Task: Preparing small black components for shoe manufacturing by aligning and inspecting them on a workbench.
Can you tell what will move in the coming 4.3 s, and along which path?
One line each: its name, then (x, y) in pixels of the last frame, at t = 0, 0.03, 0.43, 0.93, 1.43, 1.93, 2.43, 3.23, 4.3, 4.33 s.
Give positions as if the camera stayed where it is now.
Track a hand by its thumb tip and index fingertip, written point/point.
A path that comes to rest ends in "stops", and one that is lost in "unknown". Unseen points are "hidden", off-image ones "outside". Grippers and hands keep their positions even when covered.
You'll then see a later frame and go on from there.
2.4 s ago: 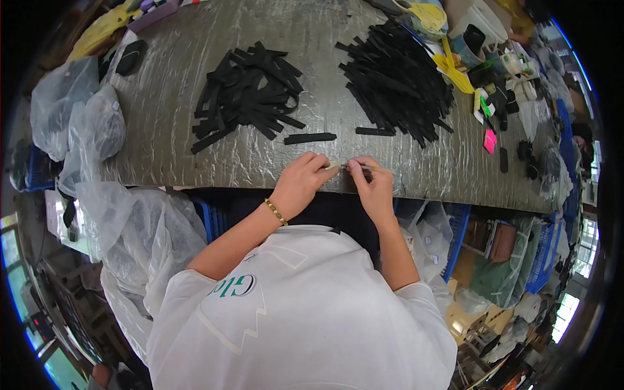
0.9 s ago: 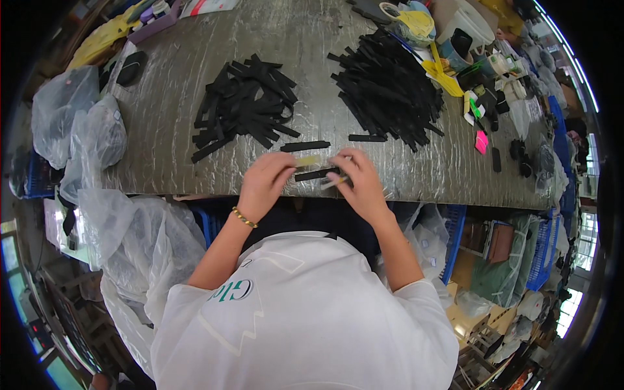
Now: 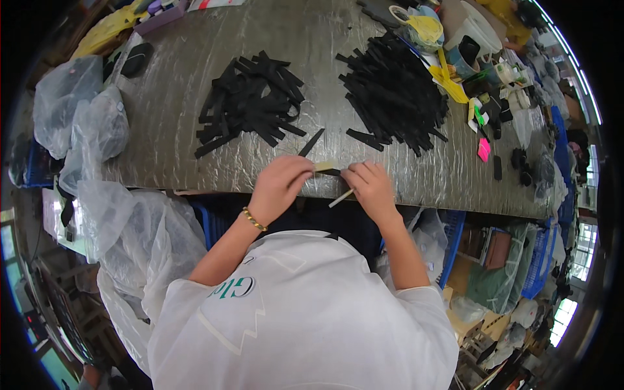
small yellowish template strip: (324, 166) (328, 169) (335, 177) (337, 177) (340, 175) (340, 176) (340, 176) (333, 175) (315, 149) (309, 146)
thin marking pen: (341, 198) (342, 201) (346, 198) (352, 186) (369, 180) (378, 181) (376, 181) (362, 181) (345, 191) (344, 196)
black fabric strip: (330, 173) (331, 176) (340, 183) (344, 181) (350, 179) (352, 179) (352, 179) (346, 181) (329, 176) (329, 176)
left hand: (303, 173)/(304, 166) (309, 177)/(310, 170) (315, 185)/(322, 177) (314, 187)/(329, 182) (319, 187)/(335, 180) (318, 189)/(341, 180) (319, 189)/(341, 180) (324, 180)/(342, 156) (304, 164)/(303, 157) (301, 162)/(300, 154)
right hand: (347, 182)/(344, 173) (348, 185)/(345, 176) (345, 189)/(349, 180) (346, 185)/(352, 181) (363, 176)/(364, 176) (364, 174)/(359, 178) (358, 176)/(357, 178) (345, 178)/(343, 179) (346, 186)/(347, 171) (346, 190)/(347, 175)

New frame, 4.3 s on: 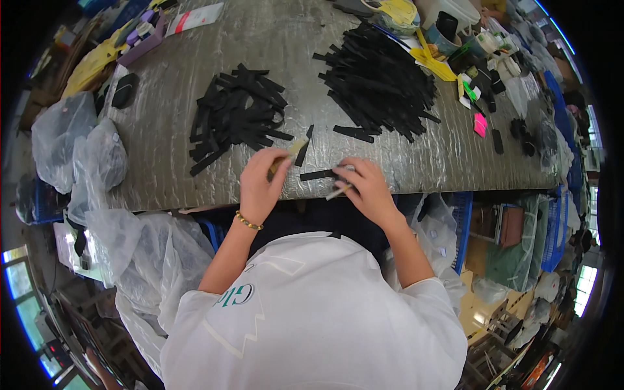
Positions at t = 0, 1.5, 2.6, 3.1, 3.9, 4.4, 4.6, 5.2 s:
small yellowish template strip: (294, 149) (327, 167) (328, 167) (326, 166) (323, 163) (267, 144) (256, 139) (311, 167)
thin marking pen: (339, 192) (345, 177) (364, 163) (361, 166) (332, 167) (343, 171) (307, 155) (333, 200)
black fabric strip: (320, 175) (356, 140) stops
black fabric strip: (305, 145) (338, 170) (341, 166) (339, 167) (334, 162) (336, 146) (316, 147) (347, 142)
black fabric strip: (279, 135) (279, 135) (279, 135) (279, 135) (279, 135) (279, 135) (279, 135) (315, 174)
left hand: (289, 165)/(287, 158) (311, 182)/(323, 172) (316, 181)/(331, 171) (314, 176)/(330, 158) (316, 173)/(322, 155) (257, 161)/(254, 154) (248, 158)/(245, 151) (296, 177)/(298, 170)
right hand: (340, 186)/(338, 171) (338, 173)/(342, 169) (343, 163)/(344, 164) (337, 167)/(338, 167) (342, 170)/(336, 158) (341, 169)/(343, 155) (312, 152)/(316, 140) (341, 186)/(335, 174)

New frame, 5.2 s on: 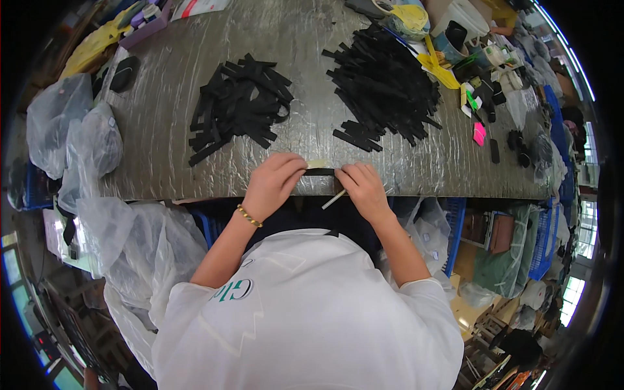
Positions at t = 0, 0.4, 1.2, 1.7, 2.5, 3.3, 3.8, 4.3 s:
small yellowish template strip: (316, 164) (326, 171) (328, 170) (327, 170) (322, 172) (276, 154) (247, 141) (307, 162)
thin marking pen: (334, 199) (341, 184) (368, 172) (360, 172) (341, 176) (334, 186) (267, 155) (328, 170)
black fabric strip: (320, 172) (336, 171) (340, 171) (337, 172) (337, 175) (315, 166) (344, 143) (344, 143)
black fabric strip: hidden hidden hidden hidden (260, 140) (260, 140) (269, 143) (320, 163)
left hand: (300, 173)/(302, 166) (307, 182)/(316, 175) (311, 185)/(328, 176) (312, 184)/(327, 176) (314, 177)/(327, 155) (266, 167)/(264, 160) (238, 158)/(235, 152) (291, 172)/(294, 165)
right hand: (343, 185)/(338, 173) (335, 180)/(343, 174) (349, 168)/(346, 171) (343, 169)/(342, 171) (331, 174)/(330, 171) (335, 177)/(336, 163) (276, 155)/(280, 145) (327, 173)/(328, 159)

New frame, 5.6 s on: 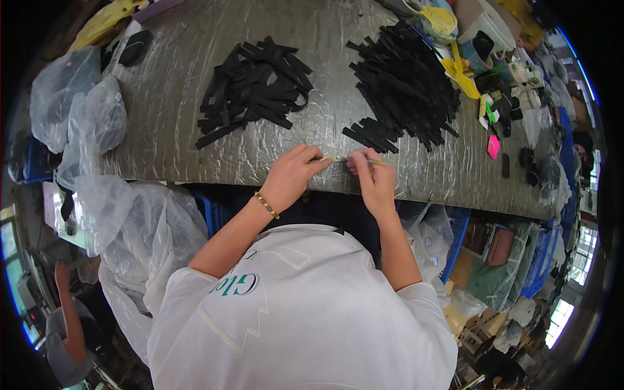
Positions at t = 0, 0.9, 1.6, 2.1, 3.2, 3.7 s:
small yellowish template strip: (329, 159) (325, 158) (328, 154) (292, 136) (319, 156) (322, 164)
thin marking pen: (371, 161) (353, 161) (337, 160) (335, 170) (346, 167) (337, 174)
black fabric strip: (341, 160) (339, 162) (339, 152) (313, 161) (354, 138) (354, 138)
black fabric strip: (276, 119) (276, 119) (276, 119) (276, 119) (319, 165) (332, 164)
left hand: (312, 172)/(330, 162) (314, 166)/(330, 147) (314, 165)/(325, 146) (280, 150)/(279, 142) (302, 170)/(304, 162) (305, 180)/(312, 172)
right hand: (356, 155)/(352, 160) (336, 160)/(335, 161) (347, 162)/(342, 150) (330, 167)/(330, 155) (342, 167)/(343, 149) (330, 172)/(336, 163)

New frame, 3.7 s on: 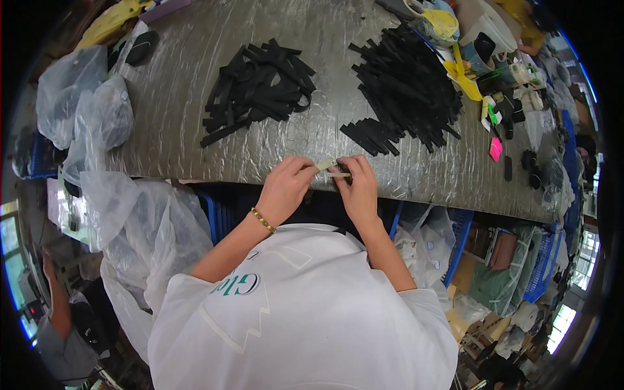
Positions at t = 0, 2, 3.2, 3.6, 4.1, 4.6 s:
small yellowish template strip: (325, 165) (317, 159) (320, 159) (319, 159) (320, 157) (312, 157)
thin marking pen: (339, 175) (334, 172) (365, 149) (359, 159) (359, 159) (340, 160)
black fabric strip: (334, 165) (327, 159) (330, 158) (330, 159) (330, 159) (322, 164)
left hand: (308, 180)/(315, 172) (297, 174)/(310, 164) (306, 173)/(324, 164) (305, 173)/(323, 165) (308, 173)/(322, 166) (307, 165)/(319, 142)
right hand: (333, 172)/(339, 164) (328, 166)/(334, 163) (373, 137)/(348, 150) (341, 155)/(338, 158) (340, 155)/(339, 158) (324, 158)/(323, 161)

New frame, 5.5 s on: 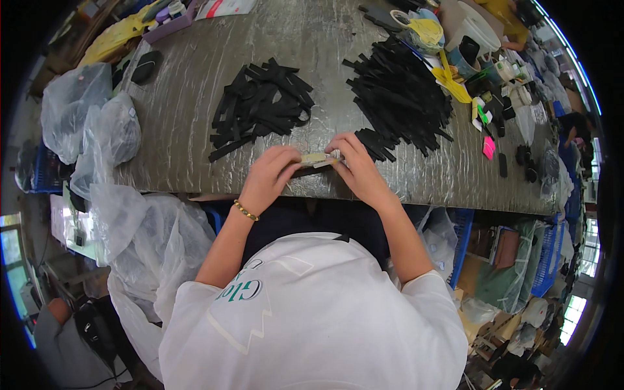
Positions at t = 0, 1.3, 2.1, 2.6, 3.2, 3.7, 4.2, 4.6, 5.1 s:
small yellowish template strip: (312, 158) (262, 138) (308, 164) (300, 158) (289, 157) (308, 162) (314, 163) stops
thin marking pen: (328, 162) (303, 143) (313, 175) (321, 166) (310, 167) (314, 175) (317, 183) (333, 185) (317, 165)
black fabric strip: (312, 171) (378, 132) stops
left hand: (297, 169)/(298, 158) (256, 156)/(252, 149) (295, 175)/(295, 166) (286, 166)/(283, 156) (276, 164)/(275, 158) (296, 165)/(297, 161) (304, 173)/(308, 167) (311, 175)/(314, 168) (314, 175)/(315, 159)
right hand: (332, 165)/(329, 152) (310, 143)/(309, 135) (311, 178)/(308, 172) (317, 173)/(319, 170) (325, 173)/(327, 166) (322, 181)/(322, 166) (321, 179)/(322, 168) (333, 177)/(336, 166) (327, 167)/(324, 154)

